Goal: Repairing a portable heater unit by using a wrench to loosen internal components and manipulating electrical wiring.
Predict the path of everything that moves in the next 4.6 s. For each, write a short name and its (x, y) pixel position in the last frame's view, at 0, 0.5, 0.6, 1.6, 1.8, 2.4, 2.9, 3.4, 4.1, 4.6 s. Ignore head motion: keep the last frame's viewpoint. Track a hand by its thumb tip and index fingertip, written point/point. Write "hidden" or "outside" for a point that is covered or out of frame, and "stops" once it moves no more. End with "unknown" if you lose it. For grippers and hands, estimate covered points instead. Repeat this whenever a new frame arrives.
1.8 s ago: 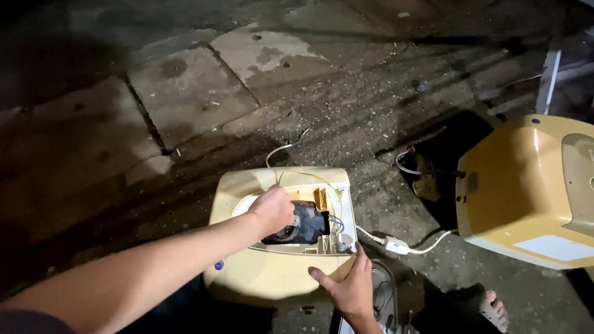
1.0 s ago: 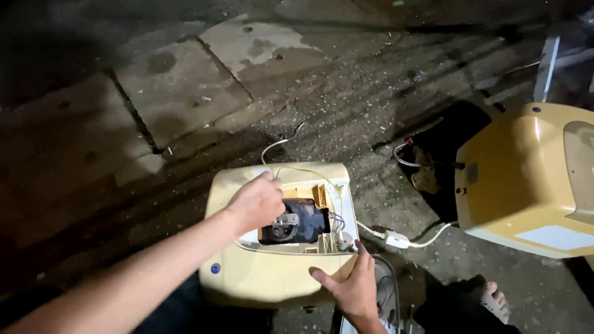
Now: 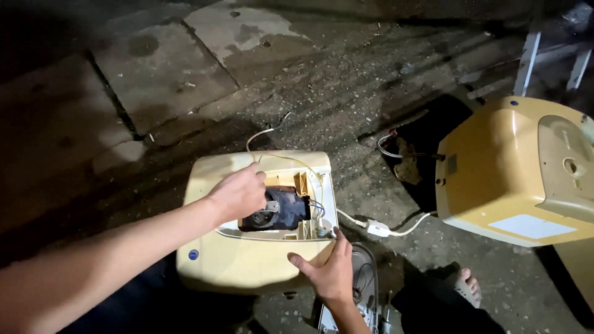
left hand: (252, 197)/(245, 200) (237, 190)/(238, 204) (237, 190)/(238, 204) (246, 186)/(245, 203) (247, 186)/(247, 201) (248, 187)/(249, 202) (259, 190)/(250, 198) (250, 188)/(242, 202) (255, 187)/(246, 200) (245, 188)/(242, 201)

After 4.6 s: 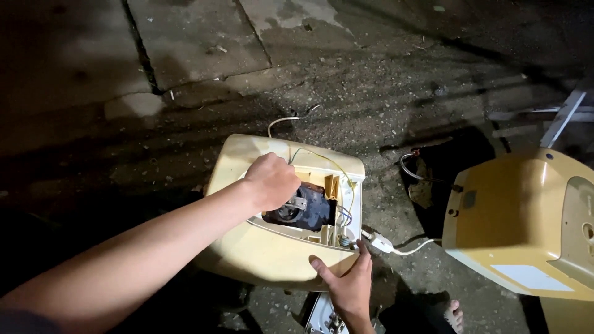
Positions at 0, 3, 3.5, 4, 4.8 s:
silver open-end wrench: hidden hidden (267, 246) (274, 232) (265, 241)
left hand: (281, 179)/(274, 192) (282, 193)/(277, 197) (247, 253)/(235, 260) (255, 239)/(254, 239) (254, 243)/(246, 253)

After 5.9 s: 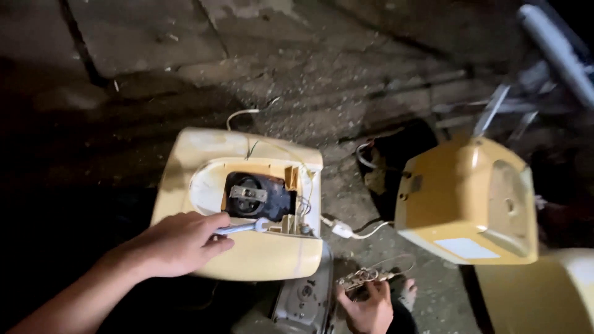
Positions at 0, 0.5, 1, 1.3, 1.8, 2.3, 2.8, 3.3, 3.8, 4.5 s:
silver open-end wrench: (239, 228) (270, 214) (240, 192) (223, 176) (207, 166) (165, 175) (200, 181) (226, 185) (224, 183) (225, 171)
grey thermostat assembly with wires: (358, 279) (329, 297) (269, 293) (253, 278) (268, 199) (270, 195) (274, 198) (281, 199) stops
left hand: (232, 245)/(220, 241) (271, 253)/(255, 249) (253, 250)/(244, 229) (239, 217)/(236, 217) (196, 189)/(192, 183) (154, 216)/(148, 202) (188, 196)/(186, 201) (203, 201)/(210, 200) (203, 201)/(206, 201) (198, 199)/(207, 184)
right hand: (341, 285)/(358, 287) (342, 293)/(322, 255) (260, 310)/(267, 312) (258, 302)/(250, 255) (281, 201)/(268, 175) (287, 203)/(270, 188) (290, 224)/(273, 182) (287, 212)/(282, 187) (287, 209)/(283, 176) (290, 213)/(298, 187)

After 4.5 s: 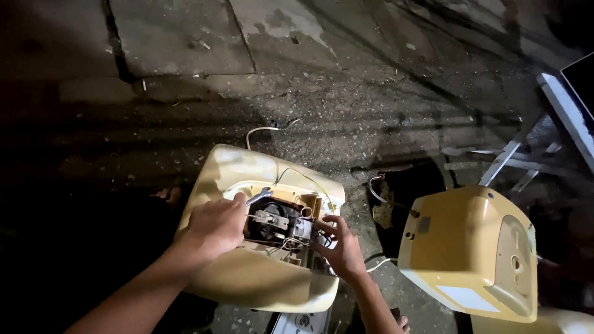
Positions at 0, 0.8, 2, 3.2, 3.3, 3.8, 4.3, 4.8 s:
silver open-end wrench: (257, 198) (254, 197) (276, 207) (338, 251) (347, 261) (349, 259) (355, 260) (355, 288)
left hand: (227, 223)/(237, 207) (237, 215)/(231, 214) (272, 234)/(257, 225) (331, 278)/(320, 277) (345, 293)/(332, 292) (348, 301)/(331, 288) (355, 301)/(336, 287) (365, 304)/(353, 298)
right hand: (312, 247)/(322, 221) (322, 251)/(330, 224) (318, 331)/(320, 328) (364, 299)/(363, 292) (361, 313)/(361, 302) (348, 319)/(354, 306) (360, 318)/(364, 299) (365, 307)/(353, 298)

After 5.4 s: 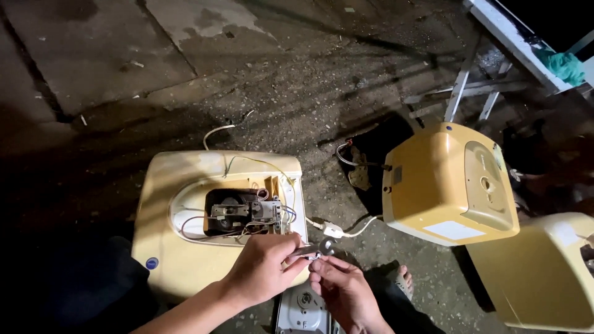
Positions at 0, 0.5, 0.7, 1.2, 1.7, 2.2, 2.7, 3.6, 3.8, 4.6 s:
silver open-end wrench: (310, 250) (310, 253) (315, 257) (314, 261) (309, 243) (300, 231) (303, 231) (303, 230) (306, 238) (316, 278)
left hand: (306, 258)/(295, 260) (310, 258)/(302, 256) (309, 257)/(302, 265) (310, 258)/(309, 257) (309, 254)/(298, 253) (308, 253)/(286, 255) (306, 250)/(300, 244) (306, 254)/(289, 256) (304, 255)/(291, 261) (309, 261)/(294, 270)
right hand: (313, 265)/(314, 259) (319, 262)/(308, 264) (321, 268)/(324, 262) (327, 260)/(311, 264) (315, 267)/(311, 262) (320, 261)/(318, 259) (319, 252)/(312, 259) (315, 263)/(321, 254) (317, 262)/(320, 255) (317, 260)/(313, 272)

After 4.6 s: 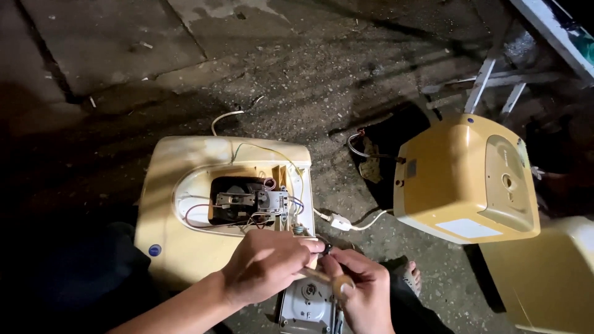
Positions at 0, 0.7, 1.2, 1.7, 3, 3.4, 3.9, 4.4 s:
silver open-end wrench: (325, 279) (317, 264) (272, 177) hidden (273, 233) (297, 267) (306, 284) (303, 263)
small black cable clamp: (326, 249) (327, 247) hidden hidden (302, 262) (304, 264) (307, 268) (311, 271)
small metal screw: hidden hidden (330, 242) (346, 240) (309, 269) hidden hidden hidden
left hand: (317, 261)/(301, 270) (317, 253)/(315, 253) (258, 199)/(263, 187) unknown
right hand: (326, 259)/(321, 272) (329, 258)/(316, 271) (330, 250)/(326, 247) (343, 250)/(341, 247) (309, 273)/(304, 275) (308, 272)/(301, 282) (319, 280)/(320, 286) (311, 287)/(318, 265)

